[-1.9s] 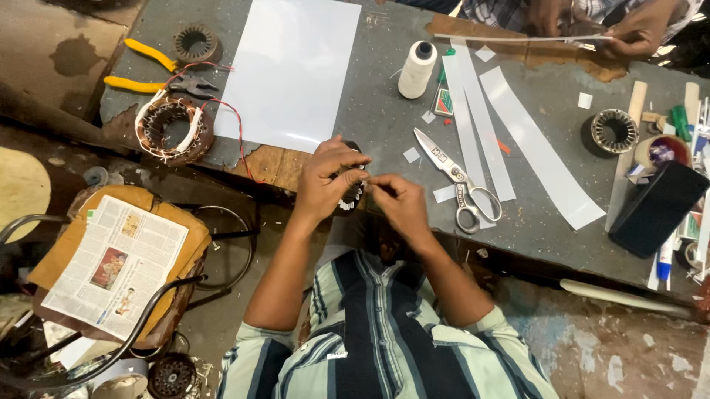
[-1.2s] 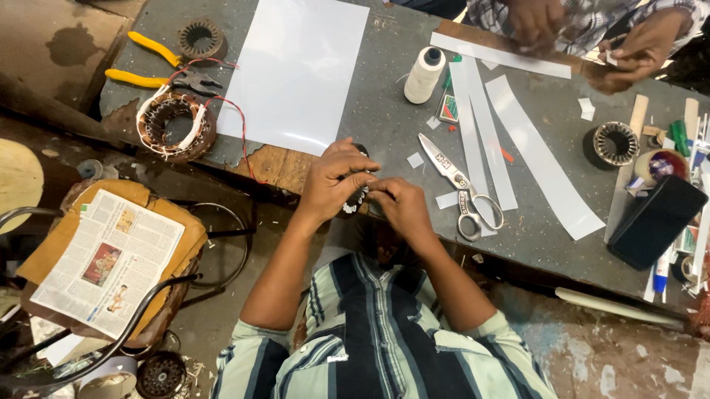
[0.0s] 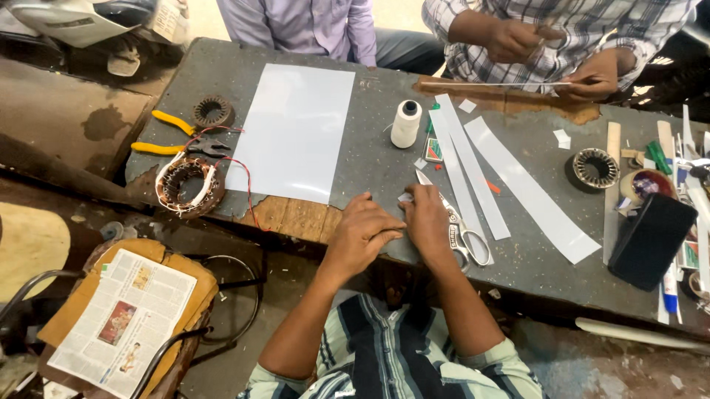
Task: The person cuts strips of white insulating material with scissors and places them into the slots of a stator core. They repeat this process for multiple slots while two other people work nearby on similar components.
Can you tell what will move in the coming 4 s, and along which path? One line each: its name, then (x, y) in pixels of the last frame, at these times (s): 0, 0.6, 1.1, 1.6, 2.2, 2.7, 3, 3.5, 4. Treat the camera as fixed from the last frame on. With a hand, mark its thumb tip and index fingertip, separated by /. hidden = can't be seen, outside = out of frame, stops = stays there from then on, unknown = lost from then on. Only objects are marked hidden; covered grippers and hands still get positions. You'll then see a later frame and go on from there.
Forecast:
small square white insulation piece: (405, 198) (400, 220) (400, 221) (390, 217) (400, 220) (397, 225) (398, 227) (398, 228) (405, 228)
left hand: (398, 237)/(399, 227) (395, 229)/(394, 216) (391, 226)/(392, 218) (380, 219)/(378, 212) (386, 222)/(385, 216) (383, 227)/(385, 220) (385, 229)/(387, 222) stops
right hand: (402, 204)/(409, 191) (400, 227)/(405, 209) (396, 228)/(392, 222) (450, 217)/(421, 197) (391, 235)/(395, 239) (377, 241)/(379, 234) (377, 242)/(378, 235) (377, 243)/(379, 237) (389, 244)/(400, 225)

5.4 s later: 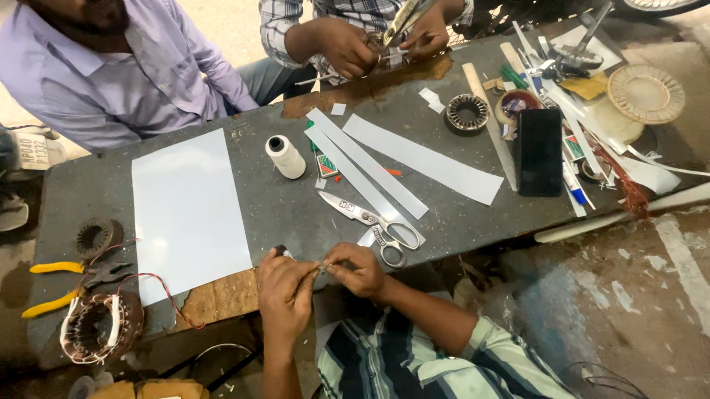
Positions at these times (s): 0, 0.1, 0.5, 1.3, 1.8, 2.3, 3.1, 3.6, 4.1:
black stator core with white slot liners: (282, 255) (282, 254) (282, 252) (269, 276) (268, 276) (268, 279) (279, 245) hidden hidden
small square white insulation piece: (322, 266) (323, 266) (320, 262) (299, 287) hidden hidden hidden hidden hidden
left hand: (314, 271)/(313, 266) (315, 270)/(314, 265) (311, 269)/(312, 261) (286, 284)/(276, 269) (285, 289)/(282, 280) (281, 288)/(276, 282) (317, 269)/(311, 255) stops
right hand: (331, 268)/(329, 263) (330, 266)/(327, 261) (324, 260)/(324, 255) (312, 287)/(310, 283) (302, 289)/(297, 279) (302, 286)/(302, 278) outside outside outside

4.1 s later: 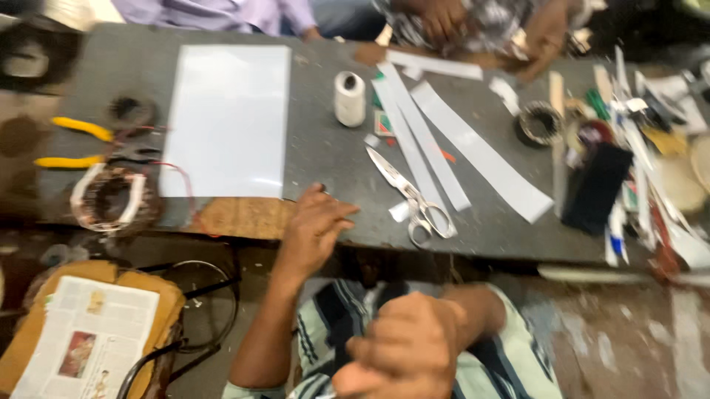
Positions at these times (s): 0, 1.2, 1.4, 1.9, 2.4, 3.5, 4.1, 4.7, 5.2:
black stator core with white slot liners: hidden hidden hidden hidden hidden hidden hidden (290, 209) (299, 193)
left hand: (352, 224)/(354, 210) (349, 222)/(352, 207) (351, 221)/(352, 206) (351, 218)/(351, 204) (351, 218)/(349, 202) (350, 213)/(349, 198) (355, 217)/(350, 195) (291, 228)/(289, 207) (294, 203)/(293, 186)
right hand: (344, 368)/(347, 361) (345, 257)/(356, 252) (347, 257)/(357, 253) (349, 264)/(360, 256) (365, 282)/(372, 268) (380, 271)/(399, 272) (355, 246)/(374, 245) (354, 242)/(366, 242) (348, 240)/(360, 240)

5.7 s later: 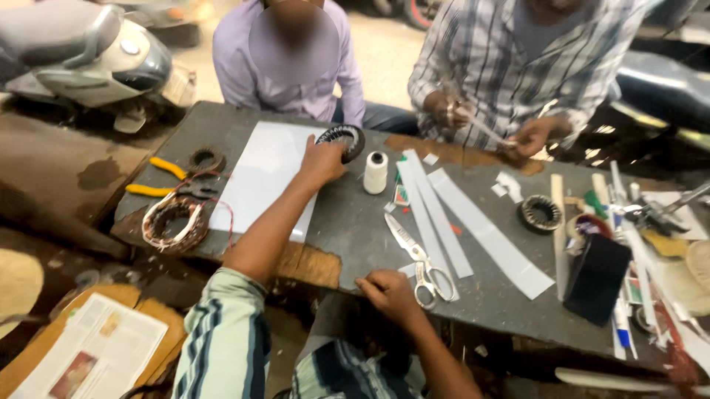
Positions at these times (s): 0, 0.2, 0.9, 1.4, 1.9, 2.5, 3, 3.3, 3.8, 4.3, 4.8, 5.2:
large steel scissors: (417, 256) (417, 256) (417, 256) (431, 258) (461, 272) (523, 275) (525, 267) (410, 340) (385, 321) (384, 321) (395, 307) (383, 311)
long white insulation strip: (424, 226) (424, 226) (424, 226) (424, 226) (424, 226) (429, 232) (408, 230) (416, 215) (429, 251) (431, 240) (442, 242) (442, 242)
short rectangular white insulation offcut: (407, 270) (407, 270) (407, 270) (407, 270) (435, 273) (332, 175) stops
small white insulation snippet: hidden hidden hidden hidden hidden hidden hidden hidden hidden (359, 281) (364, 268) (364, 265)
left hand: (342, 168)/(346, 151) (347, 165)/(350, 158) (350, 214)/(352, 206) (406, 273)/(403, 265) (429, 294)/(431, 287) (440, 315)/(442, 289) (376, 276)/(375, 265) (331, 276)/(329, 264) (361, 278)/(361, 270) (359, 279)/(359, 270) (363, 273)/(362, 251) (363, 265)/(363, 252)
right hand: (360, 286)/(371, 290) (360, 282)/(371, 287) (369, 287)/(379, 292) (434, 302)/(439, 289) (471, 306)/(481, 296) (474, 293)/(478, 294) (482, 284)/(485, 286) (404, 368)/(414, 358) (385, 364)/(393, 359) (388, 362)/(393, 365) (389, 348)/(396, 346) (382, 353)/(383, 342)

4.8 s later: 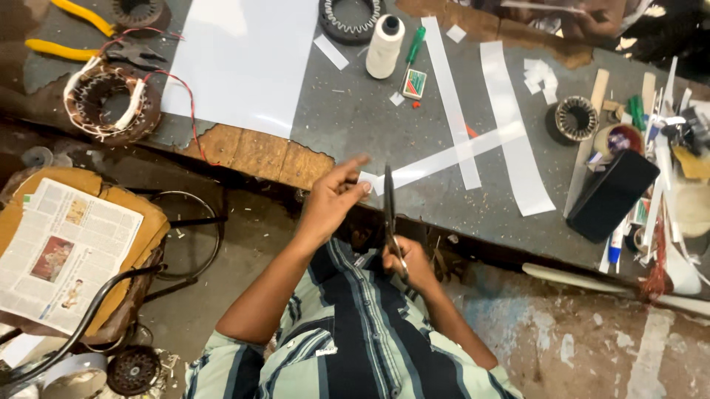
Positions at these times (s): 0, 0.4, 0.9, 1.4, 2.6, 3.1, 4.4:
small bare brown stator core: (140, 11) (140, 11) (140, 11) (140, 11) (140, 11) (169, 36) (322, 162)
large steel scissors: (392, 222) (382, 227) (384, 222) (449, 201) (452, 188) stops
small white insulation snippet: (368, 182) (369, 179) (366, 178) (397, 201) (374, 202) hidden (336, 167)
left hand: (366, 188)/(366, 162) (368, 179)/(368, 164) (365, 176)/(368, 164) (391, 198)/(393, 191) (332, 185)/(334, 167) (165, 31)/(163, 25) (314, 172)/(304, 143)
right hand: (382, 262)/(387, 258) (378, 269)/(376, 255) (371, 257)/(382, 258) (460, 238)/(468, 222) (379, 209)/(379, 201) (395, 207)/(396, 197) (344, 172)/(345, 165)

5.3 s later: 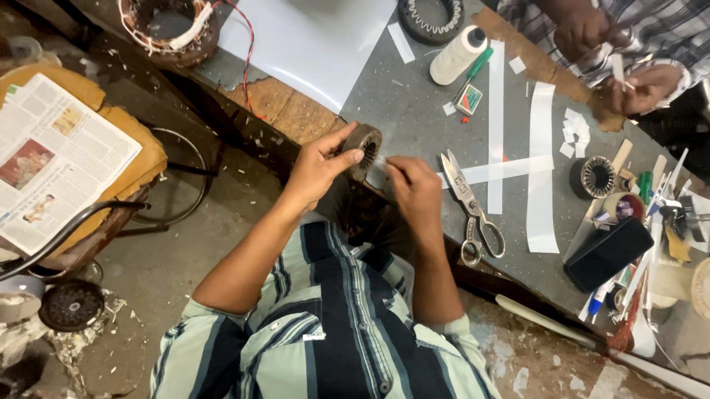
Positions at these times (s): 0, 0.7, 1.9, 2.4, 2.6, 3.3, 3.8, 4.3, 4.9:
small bare brown stator core: (362, 151) (373, 148) (383, 156) stops
large steel scissors: (472, 207) (472, 207) (435, 246) (404, 239) (404, 237) (443, 214) (404, 238) stops
small white insulation snippet: (379, 165) (406, 199) (420, 204) (418, 197) (417, 195) (409, 212) (419, 194) (411, 194) (402, 195)
left hand: (361, 156)/(358, 124) (380, 159)/(383, 127) (420, 200)/(424, 191) (419, 194)/(421, 185) (417, 193)/(419, 185) (403, 226)/(406, 211) (416, 194)/(420, 182) (411, 191)/(413, 182) (402, 193)/(404, 184)
right hand: (391, 167)/(393, 159) (415, 206)/(418, 195) (435, 277)/(445, 261) (401, 279)/(396, 270) (396, 274)/(398, 272) (419, 236)/(425, 237) (399, 275)/(394, 264) (393, 274)/(397, 268) (395, 264)/(407, 267)

